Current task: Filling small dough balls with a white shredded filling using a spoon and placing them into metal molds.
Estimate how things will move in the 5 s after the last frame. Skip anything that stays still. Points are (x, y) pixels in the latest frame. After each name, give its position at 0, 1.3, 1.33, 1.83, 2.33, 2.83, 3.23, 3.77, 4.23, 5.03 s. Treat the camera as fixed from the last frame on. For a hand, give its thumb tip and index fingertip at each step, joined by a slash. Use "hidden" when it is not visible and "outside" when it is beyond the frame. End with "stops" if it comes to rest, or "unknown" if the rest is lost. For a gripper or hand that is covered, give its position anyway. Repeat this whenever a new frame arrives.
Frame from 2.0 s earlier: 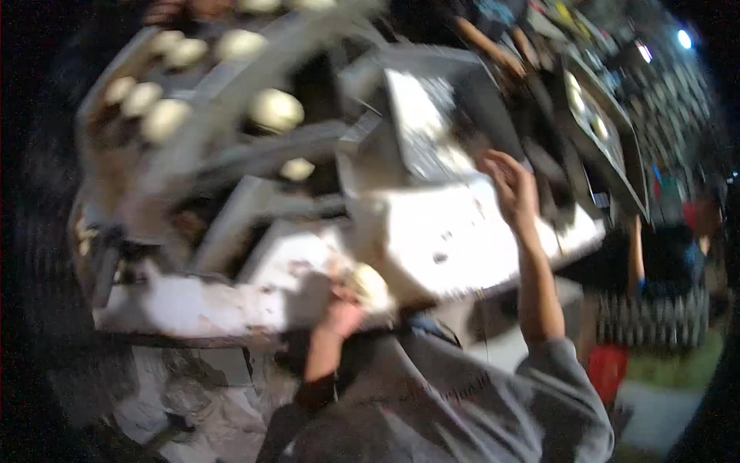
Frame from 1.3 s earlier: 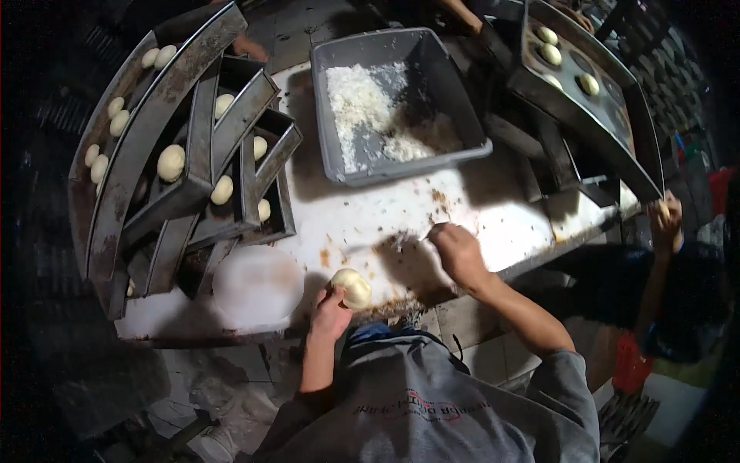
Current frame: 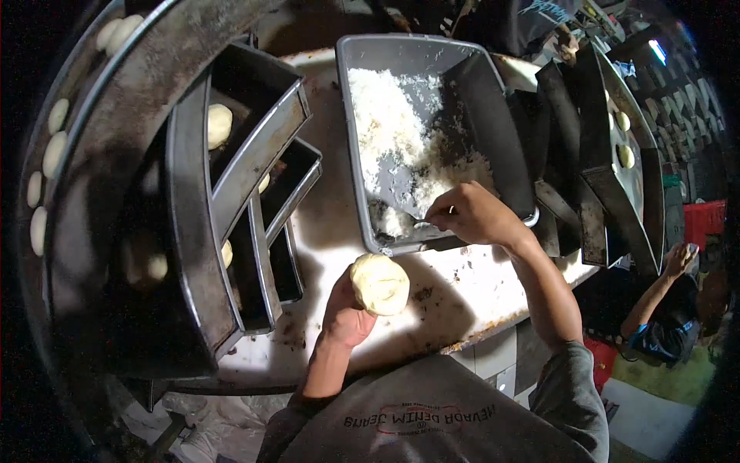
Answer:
metal spoon: (410, 221) (437, 305) (433, 308) stops
dough ball: (379, 284) (398, 327) (398, 335) (321, 398) (240, 442) (199, 436) (165, 365) (172, 325) (173, 312) hidden
dough ball: hidden hidden hidden hidden hidden hidden hidden (88, 301) (74, 307) (215, 398)
left hand: (367, 297)/(368, 257) (395, 342)/(392, 314) (395, 353)/(394, 325) (322, 412)/(306, 398) (237, 453)/(228, 445) (195, 455)/(193, 439) (158, 407)/(150, 388) (89, 306)/(87, 296) (72, 309)/(70, 304) (209, 401)/(218, 391)
right hand: (439, 219)/(433, 214) (446, 320)/(445, 313) (444, 322)/(444, 314) (339, 421)/(333, 419) (245, 454)/(239, 446) (198, 442)/(193, 437) (159, 378)/(160, 365) (164, 325)/(156, 313) (167, 321)/(160, 304) unknown

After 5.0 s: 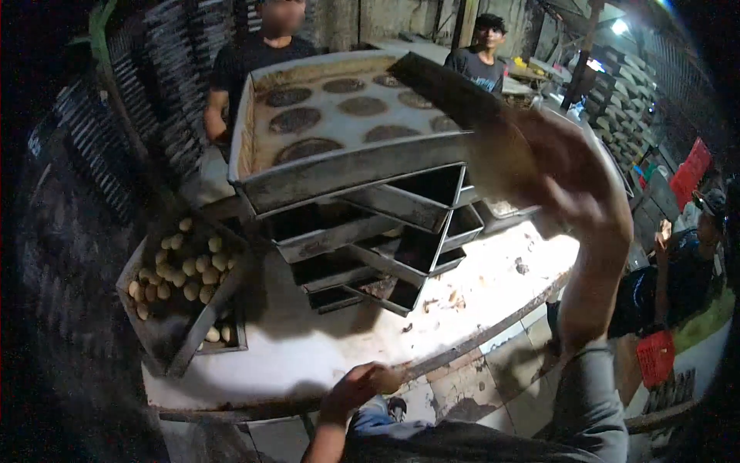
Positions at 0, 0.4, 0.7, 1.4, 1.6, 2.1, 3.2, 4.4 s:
metal spoon: (521, 272) (521, 272) (521, 272) (521, 272) (522, 274) (484, 194) (505, 214) (556, 278)
dough ball: (499, 160) (364, 109) (367, 100) stops
dough ball: (388, 379) (459, 348) (507, 329) (547, 326) (527, 304) (500, 269) (490, 255) (544, 312)
left hand: (384, 380)/(388, 374) (443, 347)/(454, 340) (498, 333)/(512, 314) (551, 321)/(552, 320) (518, 296)/(524, 296) (493, 268)/(496, 259) (490, 259)/(484, 246) (544, 315)/(536, 305)
right hand: (510, 186)/(483, 123) (349, 117)/(344, 103) (528, 99)/(526, 77) (542, 289)/(534, 291) (531, 282)/(529, 275) (498, 196)/(496, 196) (519, 218)/(512, 216) (556, 314)/(547, 312)

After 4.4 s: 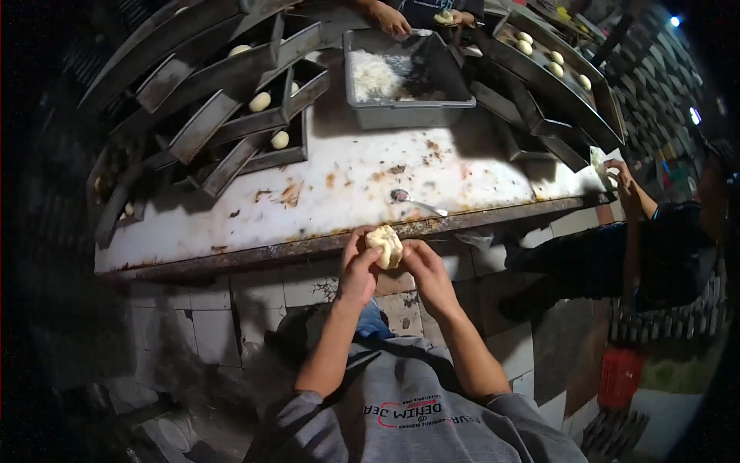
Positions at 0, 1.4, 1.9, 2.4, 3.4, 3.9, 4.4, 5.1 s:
dough ball: (384, 247) (160, 325) (164, 252) (193, 240) (139, 31) (135, 51) stops
dough ball: hidden hidden hidden (122, 189) (81, 219) (122, 240) (295, 305) (350, 236)
left hand: (375, 251)/(370, 232) (156, 337)/(150, 324) (135, 290)/(139, 276) (121, 194)/(120, 187) (77, 230)/(85, 214) (110, 236)/(137, 235) (298, 309)/(304, 303) (343, 239)/(360, 229)
right hand: (394, 256)/(392, 250) (161, 314)/(159, 311) (160, 256)/(162, 244) (189, 237)/(186, 229) (139, 42)/(151, 17) (121, 27)/(140, 8) (299, 306)/(318, 287) (413, 215)/(414, 207)

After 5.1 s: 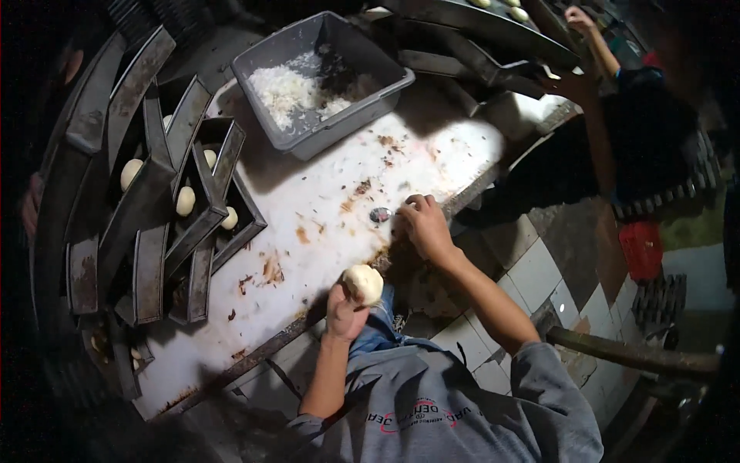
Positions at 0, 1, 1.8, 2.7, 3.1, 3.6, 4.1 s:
metal spoon: (391, 214) (296, 125) (299, 120) (380, 207) stops
dough ball: (362, 285) (301, 205) (311, 165) (352, 281) (317, 389) outside (247, 442)
left hand: (359, 296)/(366, 269) (294, 217)/(295, 202) (305, 182)/(303, 164) (345, 286)/(340, 267) (326, 386)/(309, 382) outside/(296, 460) (250, 446)/(240, 435)
right hand: (408, 221)/(406, 213) (317, 127)/(324, 130) (328, 111)/(326, 111) (376, 237)/(369, 221) (344, 386)/(330, 388) outside/(298, 459) (246, 440)/(232, 436)

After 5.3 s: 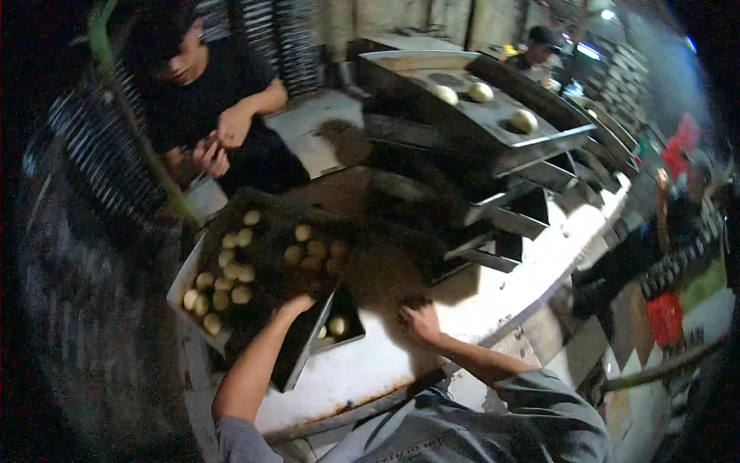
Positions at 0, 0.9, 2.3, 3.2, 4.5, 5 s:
metal spoon: (553, 235) (553, 235) (553, 235) (553, 235) (521, 193) (546, 184)
dough ball: (410, 315) (475, 118) hidden hidden hidden hidden
dough ball: (308, 289) (475, 301) (601, 265) (540, 244) (533, 245) (552, 207)
left hand: (319, 304)/(317, 294) (444, 311)/(472, 283) (601, 271)/(602, 266) (529, 242)/(530, 241) (535, 247)/(526, 246) (556, 211)/(544, 205)
right hand: (412, 319)/(403, 310) (475, 130)/(458, 124) (600, 232)/(583, 237) (569, 216)/(571, 216) (534, 194)/(534, 198) (554, 178)/(551, 178)

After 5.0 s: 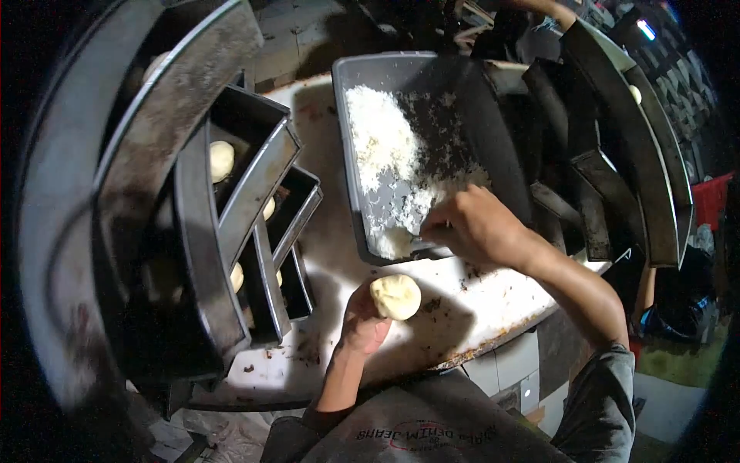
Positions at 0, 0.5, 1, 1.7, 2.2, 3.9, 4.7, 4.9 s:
metal spoon: (409, 238) (422, 310) (441, 320) stops
dough ball: (395, 296) (406, 316) (385, 389) outside (240, 459) (201, 339) outside hidden
dough ball: hidden hidden hidden hidden hidden (107, 288) (105, 402) (152, 401)
left hand: (384, 319)/(385, 277) (391, 319)/(403, 300) (382, 397)/(378, 377) outside (245, 456)/(239, 449) (109, 290)/(110, 278) (84, 389)/(86, 389) (135, 392)/(144, 390)
right hand: (443, 229)/(438, 223) (454, 322)/(438, 312) (419, 358)/(415, 351) outside outside (202, 339)/(196, 329) outside unknown

